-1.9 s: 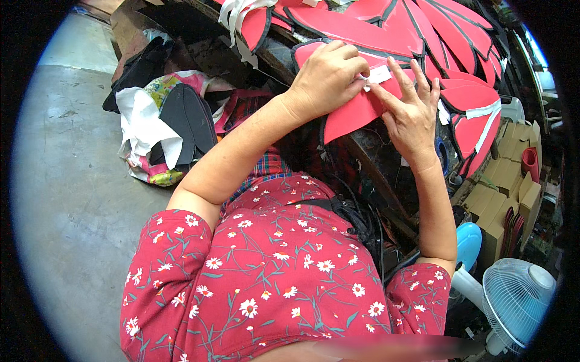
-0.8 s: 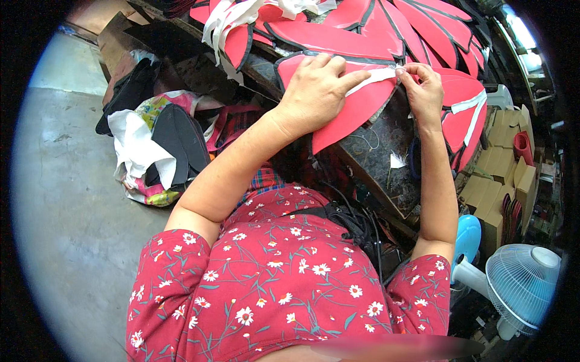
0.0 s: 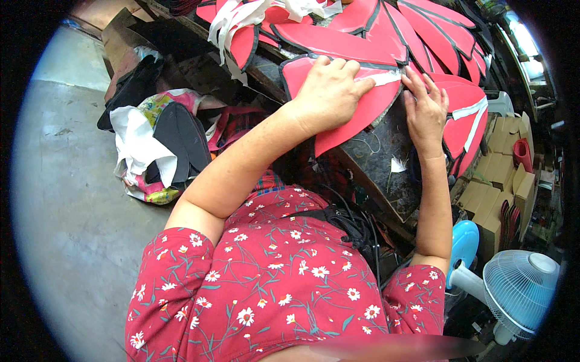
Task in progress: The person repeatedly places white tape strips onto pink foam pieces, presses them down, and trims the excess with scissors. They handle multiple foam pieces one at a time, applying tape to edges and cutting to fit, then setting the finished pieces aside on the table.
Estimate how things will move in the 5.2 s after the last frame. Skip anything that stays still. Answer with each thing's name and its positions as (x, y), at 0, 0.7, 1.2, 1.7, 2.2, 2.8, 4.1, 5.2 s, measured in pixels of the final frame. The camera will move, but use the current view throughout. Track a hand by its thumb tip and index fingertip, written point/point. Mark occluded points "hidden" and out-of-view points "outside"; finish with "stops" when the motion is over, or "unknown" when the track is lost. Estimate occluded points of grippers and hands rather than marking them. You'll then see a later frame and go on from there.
pink foam piece with black edging: (361, 71) (344, 69) (321, 69) stops
white tape strip: (379, 80) (360, 79) (337, 84) stops
bundle of white tape strips: (245, 16) (245, 16) (245, 16) (246, 11) (248, 10) outside (350, 18) hidden
white tape strip: hidden hidden hidden hidden outside outside (406, 36) (386, 100)
left hand: (355, 94)/(370, 81) (360, 126)/(356, 84) (303, 102)/(297, 74) (295, 12)/outside (292, 10)/(296, 4) (284, 5)/outside (350, 25)/(350, 14) (359, 101)/(355, 113)
right hand: (405, 90)/(404, 67) (377, 99)/(376, 77) (371, 55)/(372, 32) outside outside outside (463, 69)/(450, 52) (425, 87)/(433, 86)

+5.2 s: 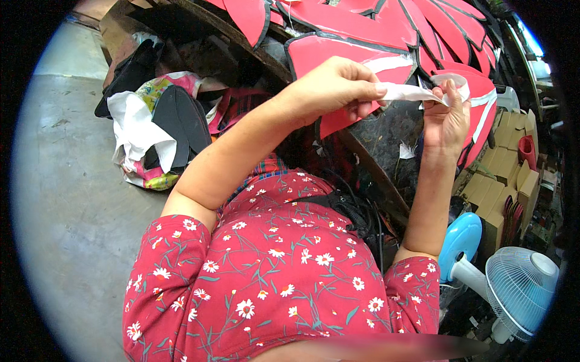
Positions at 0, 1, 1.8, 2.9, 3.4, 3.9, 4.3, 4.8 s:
pink foam piece with black edging: (349, 52) (349, 52) (365, 71) (389, 70) (376, 66) (370, 98) (372, 95) (366, 66)
blue-handled scissors: (430, 129) (430, 129) (430, 129) (430, 129) (430, 129) (430, 129) (431, 129) (447, 140)
white tape strip: (412, 92) (383, 87) (360, 48) (389, 58) (385, 56) (399, 57) (397, 56) (376, 55)
left hand: (386, 90)/(382, 104) (357, 66)/(346, 72) (347, 92)/(347, 71) (387, 94)/(384, 62) (385, 94)/(380, 60) (406, 94)/(403, 57) (387, 85)/(383, 48) (367, 125)/(371, 67)
right hand: (450, 81)/(457, 81) (391, 82)/(391, 73) (372, 46)/(377, 57) (407, 59)/(415, 74) (417, 57)/(420, 68) (430, 64)/(442, 61) (428, 153)/(443, 149) (443, 151)/(444, 148)

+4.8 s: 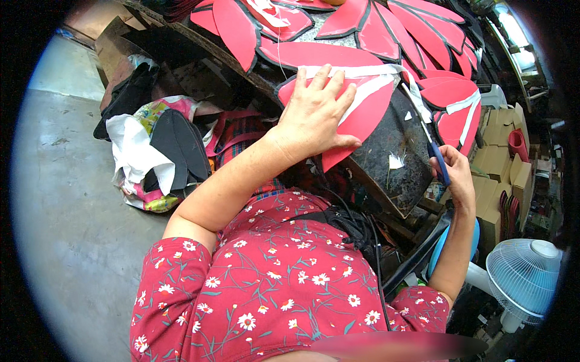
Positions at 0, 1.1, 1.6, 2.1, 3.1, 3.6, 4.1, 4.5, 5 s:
pink foam piece with black edging: (349, 83) (362, 103) (372, 109) (457, 110) (464, 106) stops
pink foam piece with black edging: (376, 32) (376, 32) (376, 32) (376, 32) (386, 18) (365, 74) (373, 71) (373, 71) (362, 77)
blue-handled scissors: (431, 145) (413, 118) (417, 125) stops
white tape strip: (367, 91) (379, 108) (389, 108) (472, 111) (474, 115) stops
white tape strip: (358, 71) (367, 85) (370, 86) (461, 93) (468, 95) stops
short white tape strip: hidden (419, 94) (419, 94) (419, 94) (405, 102) (422, 103) (385, 89) (374, 85) (387, 60)
left hand: (354, 140)/(354, 84) (364, 144)/(368, 101) (362, 143)/(368, 102) (377, 81)/(381, 62) (390, 24)/(388, 20) (323, 94)/(333, 81) (363, 71)/(362, 84) (356, 77)/(348, 76) (348, 115)/(350, 82)
right hand: (430, 158)/(431, 155) (414, 140)/(424, 127) (398, 137)/(401, 134) (483, 131)/(488, 128) (412, 105)/(400, 110) (430, 111)/(423, 119) (410, 98)/(402, 105) (412, 94)/(423, 83) (403, 67)/(401, 68)

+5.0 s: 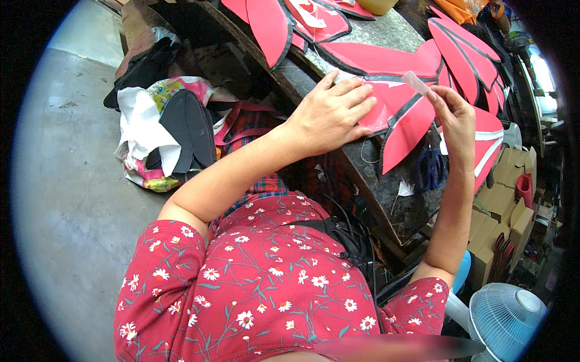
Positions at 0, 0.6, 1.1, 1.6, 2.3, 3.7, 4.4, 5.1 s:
pink foam piece with black edging: (388, 95) (384, 97) (392, 96) (403, 95) (407, 93) (394, 96) (372, 93) (392, 107)
short white tape strip: (415, 83) (373, 76) (391, 81) (407, 82) (412, 80) (404, 78) (345, 78) (345, 78)
small white tape scrap: hidden hidden hidden hidden (447, 144) (450, 148) (443, 138) (417, 82)
left hand: (366, 131)/(375, 99) (362, 133)/(370, 102) (368, 129)/(371, 95) (394, 117)/(392, 84) (401, 120)/(392, 93) (386, 108)/(388, 77) (434, 126)/(428, 128) (397, 105)/(405, 88)
right hand: (430, 93)/(427, 94) (386, 73)/(388, 71) (420, 82)/(422, 91) (427, 84)/(428, 88) (437, 76)/(444, 72) (454, 148)/(453, 147) (445, 140)/(438, 126) (421, 75)/(421, 80)

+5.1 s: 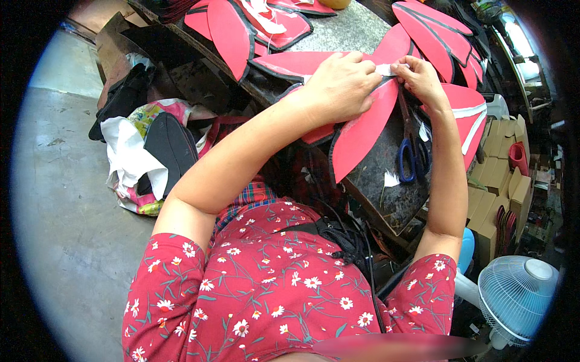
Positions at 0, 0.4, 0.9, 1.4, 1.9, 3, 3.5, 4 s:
pink foam piece with black edging: (362, 100) (364, 106) (364, 108) (344, 99) (345, 103) (348, 78) stops
blue-handled scissors: (411, 140) (411, 140) (411, 140) (425, 149) (426, 137) (414, 150) (402, 169) (402, 169)
bundle of white tape strips: (263, 16) (263, 16) (263, 16) (263, 16) (263, 16) outside outside outside
short white tape strip: (313, 80) (313, 80) (313, 80) (331, 81) (355, 83) (353, 57) stops
small white tape scrap: (384, 70) (386, 68) (395, 70) (400, 66) (418, 78) hidden hidden hidden
long white tape strip: hidden hidden hidden hidden hidden hidden (297, 27) (324, 51)
left hand: (368, 96)/(374, 78) (383, 98)/(384, 69) (387, 97)/(387, 69) (387, 71)/(376, 50) (401, 79)/(397, 74) (256, 4)/(242, 1) (278, 1)/(286, 5) outside
right hand: (390, 62)/(391, 67) (388, 64)/(392, 67) (411, 134)/(423, 132) (424, 175)/(423, 157) (412, 154)/(426, 142) (419, 168)/(432, 165) (369, 62)/(359, 53) (326, 72)/(327, 81)

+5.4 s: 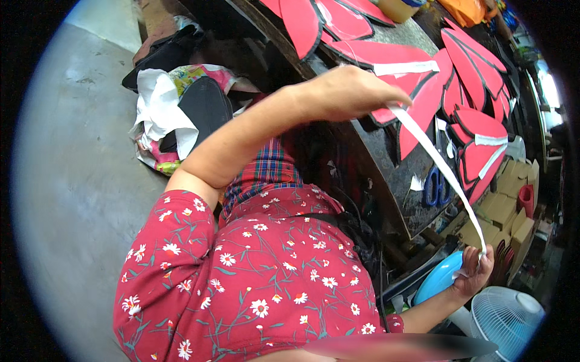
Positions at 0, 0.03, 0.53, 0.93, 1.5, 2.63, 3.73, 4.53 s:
blue-handled scissors: (439, 167) (439, 167) (439, 167) (446, 170) (450, 171) (400, 175) (316, 208) (342, 213)
long white tape strip: (444, 167) (435, 162) (368, 197) (331, 174) (278, 199) (371, 170) (311, 143) (298, 143)
left hand: (386, 111)/(401, 107) (378, 106)/(393, 99) (317, 122)/(318, 116) (317, 191)/(319, 182) (244, 225)/(248, 217) (319, 115)/(315, 107) (306, 138)/(316, 138) (303, 138)/(306, 144)
right hand: (484, 254)/(479, 257) (482, 255)/(476, 258) (407, 258)/(408, 253) (435, 199)/(445, 194) (445, 184)/(447, 180) (379, 176)/(398, 152) (360, 223)/(357, 203) (363, 219)/(370, 209)

